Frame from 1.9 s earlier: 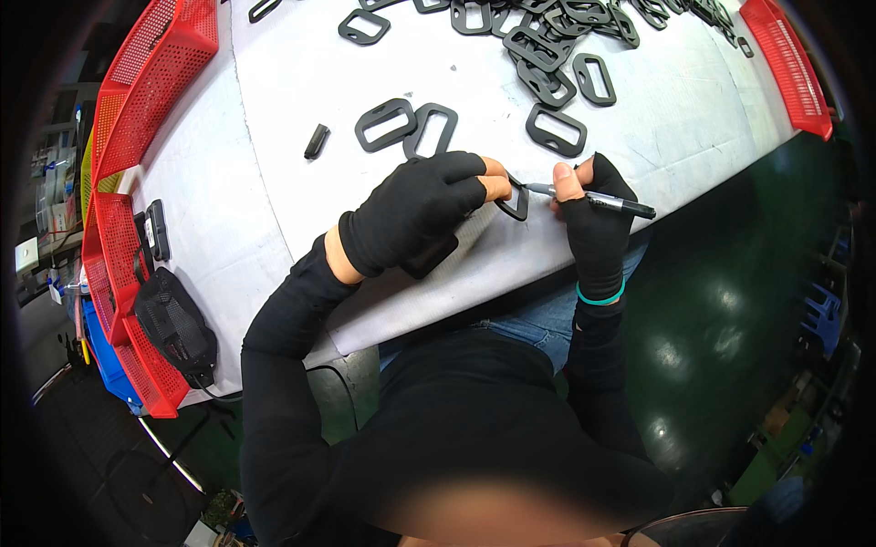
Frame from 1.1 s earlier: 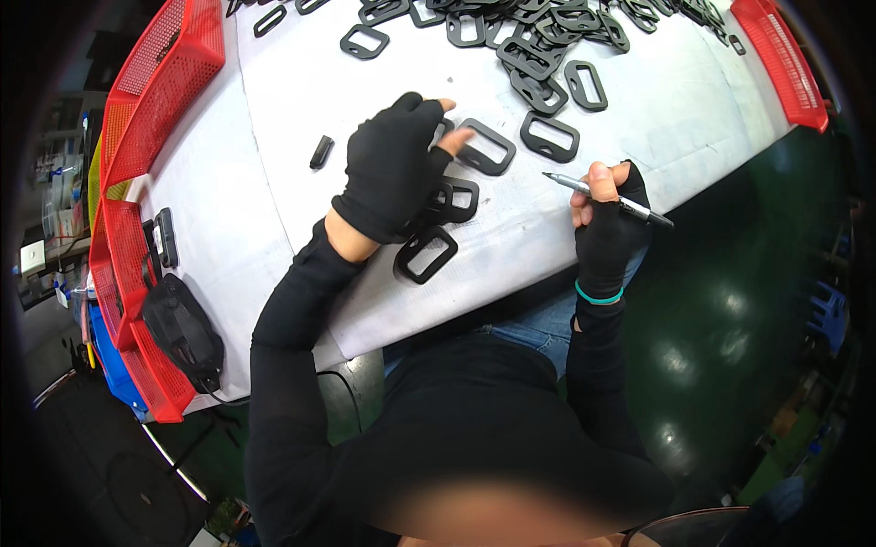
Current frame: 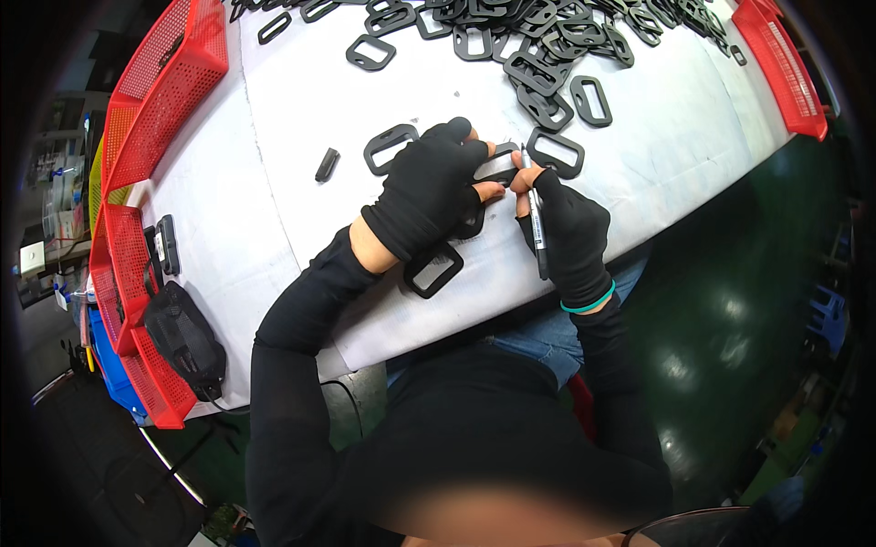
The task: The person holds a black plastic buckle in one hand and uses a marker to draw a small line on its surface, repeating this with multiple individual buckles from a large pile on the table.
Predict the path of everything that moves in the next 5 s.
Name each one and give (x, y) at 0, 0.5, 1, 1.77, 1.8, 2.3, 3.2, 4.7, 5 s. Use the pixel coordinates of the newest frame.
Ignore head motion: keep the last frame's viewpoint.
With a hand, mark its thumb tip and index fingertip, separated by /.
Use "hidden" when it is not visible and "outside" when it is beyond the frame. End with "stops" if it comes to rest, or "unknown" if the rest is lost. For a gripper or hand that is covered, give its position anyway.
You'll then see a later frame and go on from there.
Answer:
black and silver marker: (535, 213) (534, 216) (526, 206) (607, 256) (607, 257) (597, 251) (586, 243) (600, 254) (601, 255)
black plastic buckle: (495, 164) (498, 164) (499, 161) (507, 170) (506, 170) (525, 182) (528, 186) (512, 172) (514, 174)
left hand: (496, 194)/(493, 148) (498, 192)/(494, 153) (504, 189)/(501, 148) (501, 168)/(492, 142) (502, 168)/(494, 144) (515, 187)/(502, 183) (518, 200)/(507, 193) (500, 192)/(479, 190) (501, 153)/(506, 144)
right hand: (525, 190)/(523, 181) (527, 196)/(519, 181) (532, 184)/(516, 156) (576, 243)/(594, 235) (581, 245)/(596, 234) (580, 220)/(583, 217) (558, 213)/(566, 216) (575, 224)/(585, 232) (579, 224)/(587, 233)

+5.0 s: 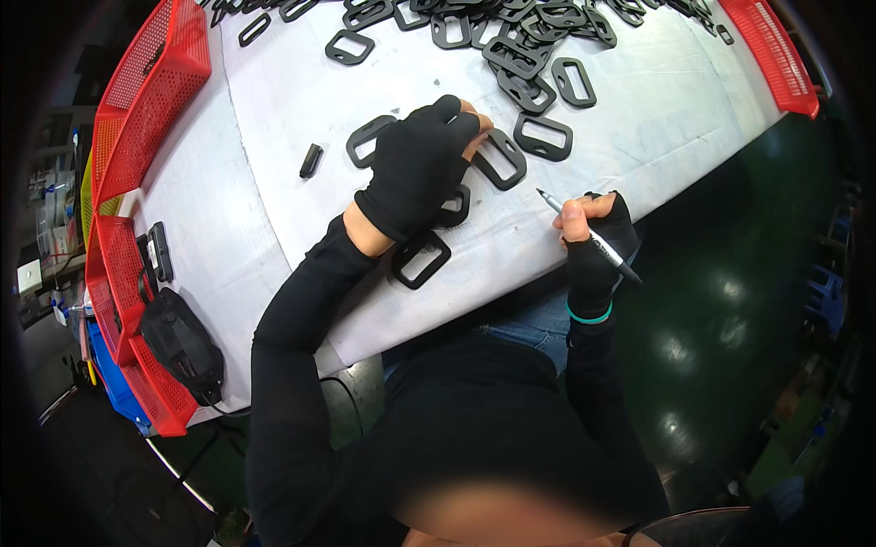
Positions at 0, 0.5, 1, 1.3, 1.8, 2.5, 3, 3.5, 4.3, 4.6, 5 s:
black and silver marker: (590, 235) (605, 231) (593, 190) (628, 201) (584, 178) (627, 199) (597, 199) (584, 205) (588, 210) (583, 222) (580, 230)
black plastic buckle: (495, 157) (511, 160) hidden hidden hidden (437, 155) stops
black plastic buckle: (542, 135) (542, 135) (542, 135) (542, 135) (503, 124) (513, 135) (525, 131) (529, 138) (524, 150) (529, 164) (532, 178)
left hand: (482, 137)/(486, 128) (525, 188)/(541, 137) (500, 181)/(498, 156) (514, 149)/(522, 125) (488, 137)/(512, 105) (511, 125)/(492, 120) (518, 121)/(505, 127) (523, 135)/(509, 137) (510, 153)/(502, 149) (507, 184)/(511, 167) (491, 206)/(515, 188)
right hand: (565, 204)/(574, 214) (581, 202)/(587, 206) (580, 155)/(582, 167) (615, 174)/(617, 187) (565, 145)/(570, 154) (616, 162)/(616, 172) (567, 175)/(576, 175) (553, 175)/(561, 180) (558, 179)/(565, 187) (549, 188)/(559, 194) (544, 193)/(558, 194)

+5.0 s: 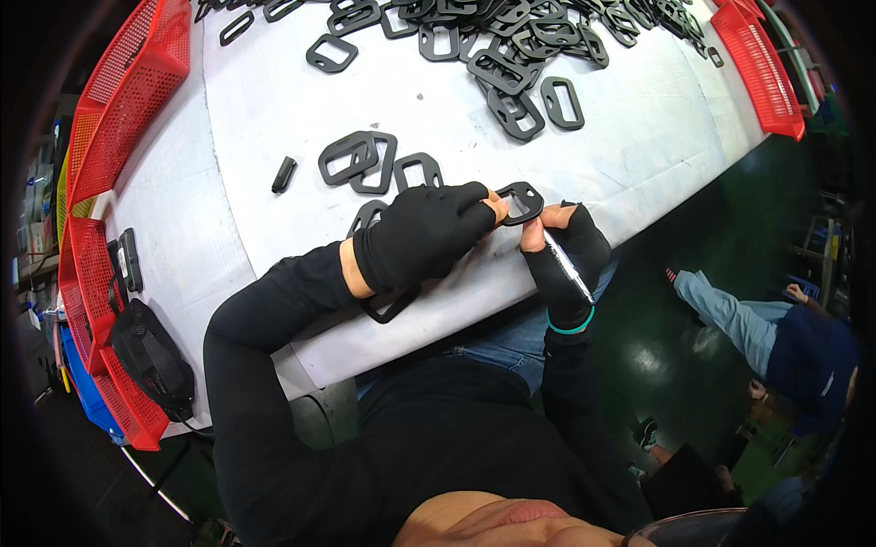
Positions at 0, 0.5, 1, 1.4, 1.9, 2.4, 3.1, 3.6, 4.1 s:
black and silver marker: (561, 257) (555, 257) (562, 249) (577, 246) (573, 242) (557, 243) (560, 260) (557, 259) (574, 249)
black plastic buckle: (515, 204) (516, 202) (508, 183) (492, 168) (502, 155) (493, 181) (510, 205) (511, 209) (469, 163)
left hand: (471, 231)/(498, 214) (470, 229)/(499, 211) (499, 205)/(482, 199) (480, 152)/(498, 140) (489, 158)/(480, 151) (487, 194)/(470, 190) (473, 226)/(480, 213) (471, 232)/(480, 221) (451, 160)/(444, 154)
right hand: (527, 219)/(541, 220) (522, 221)/(536, 220) (535, 222)/(547, 223) (551, 215)/(563, 218) (548, 212)/(557, 213) (526, 215)/(535, 218) (521, 226)/(535, 227) (521, 227)/(534, 226) (542, 226)/(554, 229)

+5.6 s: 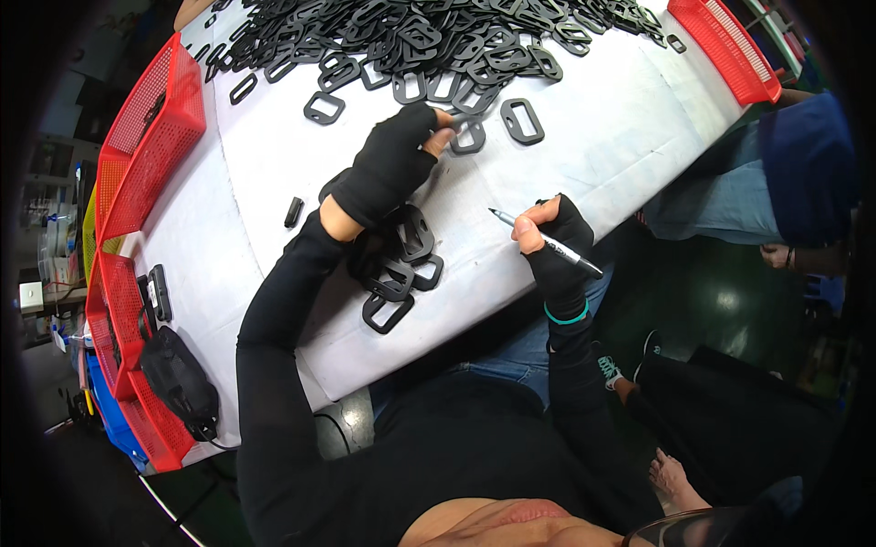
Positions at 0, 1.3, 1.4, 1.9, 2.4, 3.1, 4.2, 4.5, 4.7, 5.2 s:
black and silver marker: (547, 242) (541, 237) (542, 239) (542, 254) (544, 256) (554, 243) (539, 245) (540, 248) (545, 257) (545, 264)
black plastic buckle: (457, 120) (479, 190) (483, 196) (497, 215) (499, 215) (469, 200) (483, 200) (488, 202) (497, 215) (501, 225)
left hand: (451, 140)/(453, 126) (473, 200)/(464, 196) (474, 209)/(468, 204) (465, 241)/(480, 223) (466, 243)/(484, 223) (461, 192)/(480, 177) (474, 209)/(464, 203) (477, 222)/(468, 212) (478, 241)/(475, 228) (467, 255)/(483, 235)

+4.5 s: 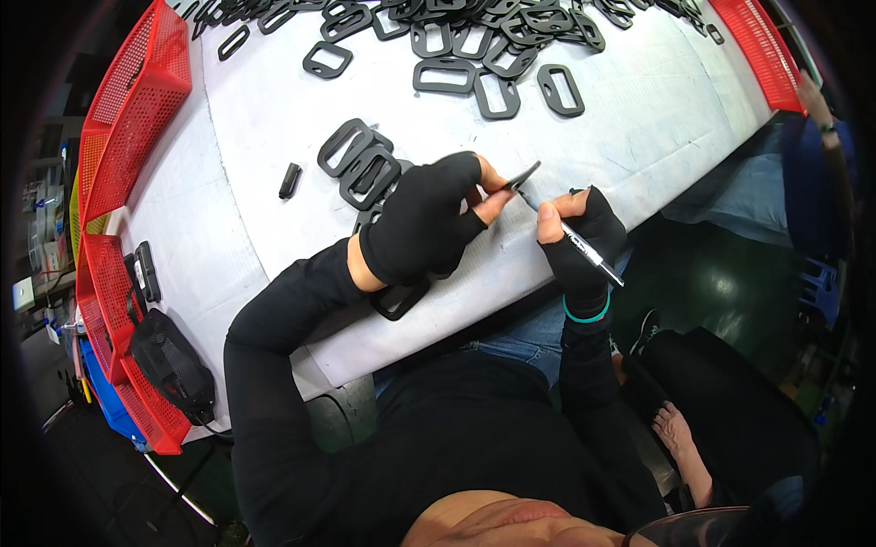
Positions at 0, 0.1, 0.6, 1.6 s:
black and silver marker: (571, 237) (575, 246) (576, 254) hidden
black plastic buckle: (517, 179) (526, 194) (529, 206) (485, 169)
left hand: (504, 202)/(494, 189) (504, 222)/(501, 208) (488, 236)/(510, 217) (473, 158)/(463, 128)

